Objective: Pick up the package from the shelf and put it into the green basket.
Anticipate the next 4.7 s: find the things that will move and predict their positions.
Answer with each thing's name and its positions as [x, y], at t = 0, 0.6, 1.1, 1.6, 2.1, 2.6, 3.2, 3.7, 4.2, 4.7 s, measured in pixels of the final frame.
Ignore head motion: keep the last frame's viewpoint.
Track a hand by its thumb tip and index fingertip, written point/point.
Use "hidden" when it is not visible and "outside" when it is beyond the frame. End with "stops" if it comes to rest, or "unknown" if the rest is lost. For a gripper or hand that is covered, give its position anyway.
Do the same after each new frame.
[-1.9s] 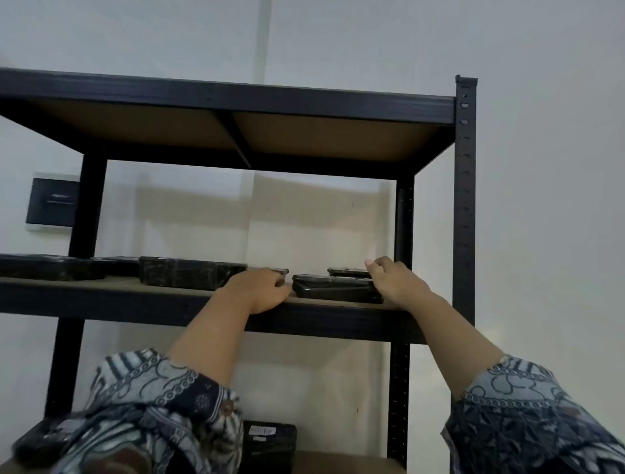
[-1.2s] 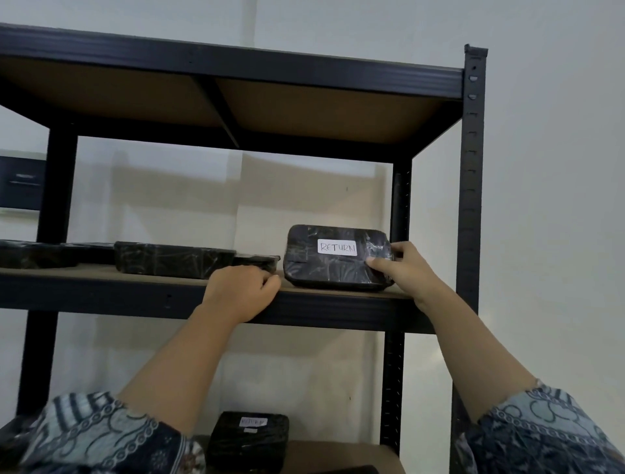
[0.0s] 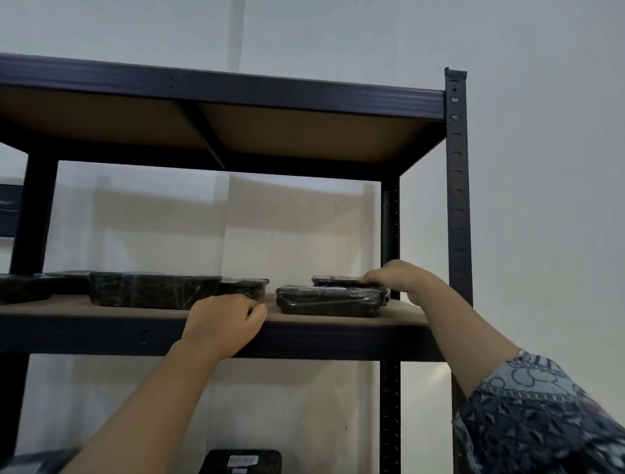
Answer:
black wrapped package with black RETURN lettering: [342, 281] [348, 283] [351, 276] [345, 268] [341, 240] [351, 243] [421, 436] outside outside outside
left hand: [259, 299]/[251, 321] [257, 303]/[257, 312] [256, 304]/[254, 312] [256, 305]/[254, 314] [257, 303]/[254, 316] [263, 301]/[255, 286] [307, 453]/[300, 383] outside outside outside
right hand: [360, 276]/[372, 280] [364, 282]/[375, 290] [365, 287]/[378, 287] [358, 279]/[368, 273] [358, 249]/[373, 231] [378, 250]/[386, 233] [462, 430]/[467, 388] outside outside outside

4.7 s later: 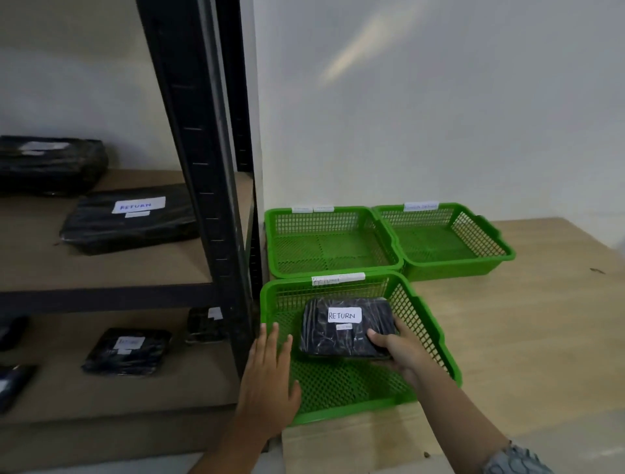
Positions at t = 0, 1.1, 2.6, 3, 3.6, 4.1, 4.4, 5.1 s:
black wrapped package with black RETURN lettering: [348, 327] [312, 319] hidden hidden hidden hidden hidden hidden
left hand: [294, 385]/[287, 344] [301, 371]/[291, 321] unknown
right hand: [366, 335]/[378, 315] [331, 328]/[354, 306] unknown

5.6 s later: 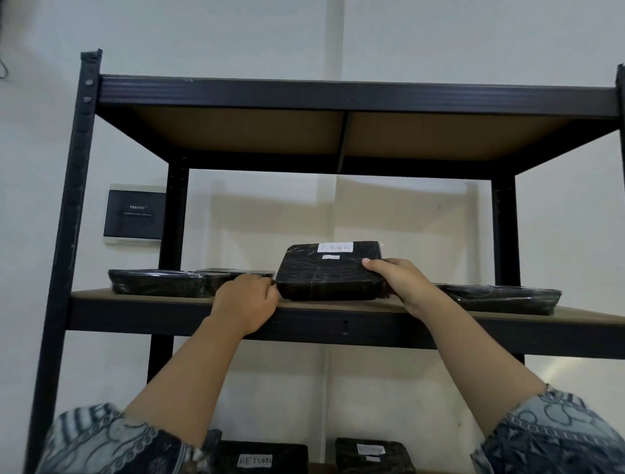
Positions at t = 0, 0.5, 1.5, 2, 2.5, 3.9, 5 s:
thick black wrapped package with red RETURN lettering: [329, 271] [377, 295] outside outside outside outside outside
left hand: [271, 281]/[270, 296] [299, 342]/[289, 302] outside outside outside outside outside
right hand: [362, 259]/[362, 268] [426, 294]/[423, 294] outside outside outside outside outside

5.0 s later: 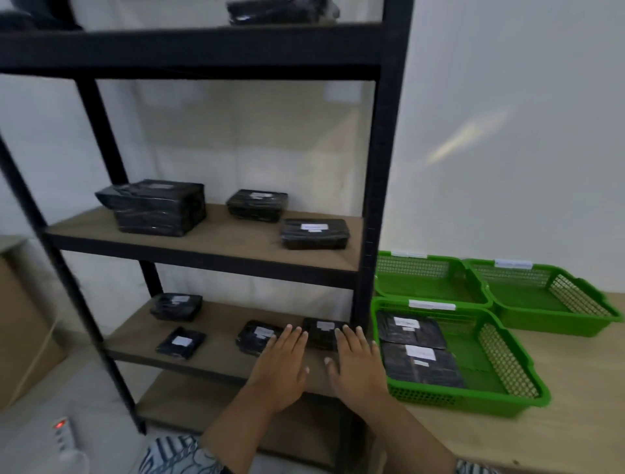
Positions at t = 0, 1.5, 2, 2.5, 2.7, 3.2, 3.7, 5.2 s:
small black wrapped package with one blue RETURN label: hidden [162, 25] [162, 25] [189, 33] [189, 26] [176, 14] [196, 26] [172, 27]
left hand: [308, 359]/[305, 323] outside [128, 32]/[143, 47] [131, 35]/[132, 51] [130, 34]/[125, 49] [132, 35]/[138, 48] [129, 35]/[140, 52] outside
right hand: [327, 352]/[337, 322] outside outside [225, 31]/[235, 31] [228, 30]/[234, 32] [218, 39]/[218, 28] [230, 21]/[227, 28] outside

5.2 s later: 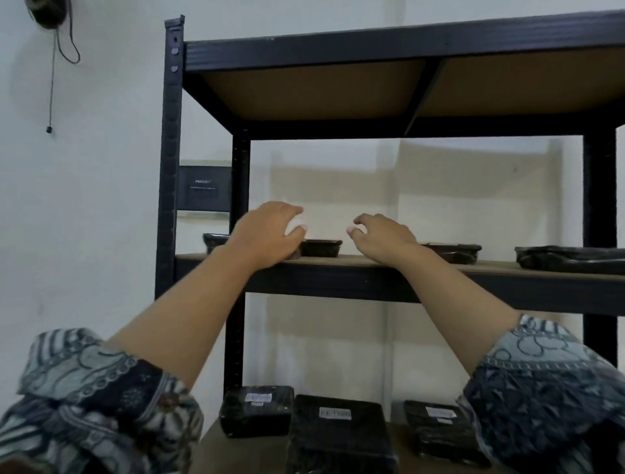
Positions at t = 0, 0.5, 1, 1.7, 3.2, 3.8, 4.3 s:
flat black wrapped tray with white label: [217, 242] [273, 248] [294, 249] [307, 242] [364, 250] [349, 248] [349, 248]
black wrapped package with blue RETURN label and small sticker: [318, 248] [318, 248] [318, 248] [318, 248] [318, 248] [318, 248] [304, 247]
left hand: [305, 222]/[303, 202] [234, 236]/[226, 214] [231, 236]/[233, 239] [230, 241]/[225, 260] [233, 241]/[228, 260] [250, 243]/[259, 248] [249, 244]/[255, 252]
right hand: [350, 223]/[354, 217] [283, 220]/[293, 231] [323, 237]/[318, 248] [329, 234]/[340, 235] [396, 239]/[394, 250] [319, 213]/[330, 212] [327, 238]/[340, 236]

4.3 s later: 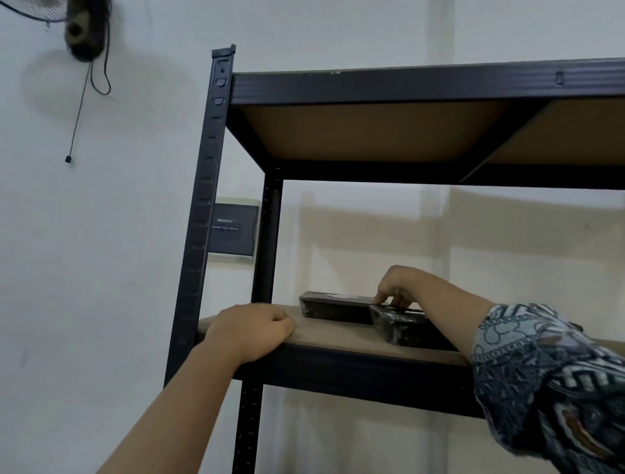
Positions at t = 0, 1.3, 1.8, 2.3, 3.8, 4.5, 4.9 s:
black wrapped package with blue RETURN label and small sticker: [341, 307] [336, 249] [385, 238] [476, 337] hidden hidden outside
left hand: [288, 314]/[292, 322] [290, 315]/[295, 322] [285, 309]/[293, 311] [325, 402]/[316, 347] unknown
right hand: [375, 301]/[386, 296] [371, 270]/[368, 269] [430, 257]/[427, 260] [552, 359]/[533, 355] unknown

